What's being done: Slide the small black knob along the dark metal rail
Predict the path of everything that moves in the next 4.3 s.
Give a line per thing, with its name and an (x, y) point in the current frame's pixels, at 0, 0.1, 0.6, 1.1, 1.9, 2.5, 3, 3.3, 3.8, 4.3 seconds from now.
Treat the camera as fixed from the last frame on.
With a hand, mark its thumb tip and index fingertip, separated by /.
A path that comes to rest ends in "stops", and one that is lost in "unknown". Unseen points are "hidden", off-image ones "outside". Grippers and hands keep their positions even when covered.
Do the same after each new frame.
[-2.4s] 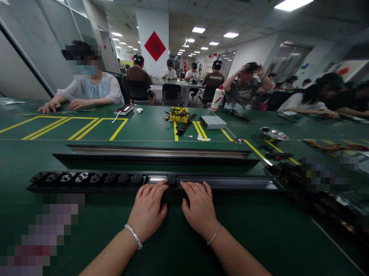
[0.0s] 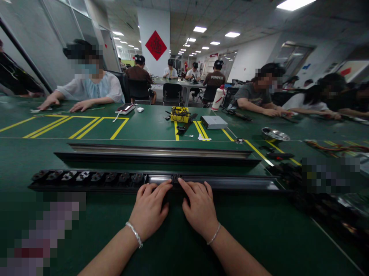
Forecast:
small black knob: (175, 179) (175, 179) (176, 180) (178, 180) (179, 179) (180, 180) (181, 179) stops
left hand: (164, 202)/(173, 187) (164, 202)/(173, 187) (168, 202)/(171, 184) (169, 202)/(173, 183) (173, 198)/(176, 182) stops

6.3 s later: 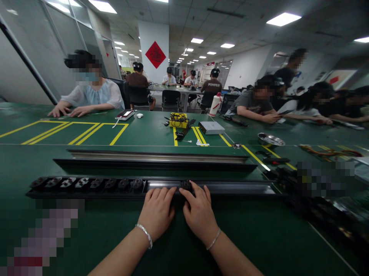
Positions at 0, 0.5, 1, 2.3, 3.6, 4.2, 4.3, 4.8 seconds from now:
right hand: (189, 202)/(180, 191) (191, 201)/(182, 190) (191, 202)/(181, 190) (191, 201)/(183, 190) (192, 199)/(185, 191) (190, 193)/(191, 179) stops

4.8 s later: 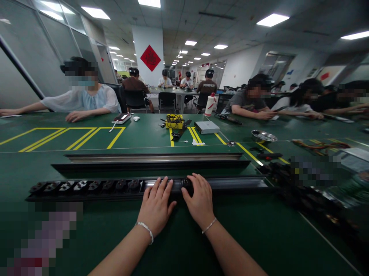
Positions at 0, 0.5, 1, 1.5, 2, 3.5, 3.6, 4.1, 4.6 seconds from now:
left hand: (173, 200)/(173, 181) (178, 194)/(175, 177) (178, 192)/(176, 177) (178, 191)/(177, 179) (179, 194)/(177, 180) stops

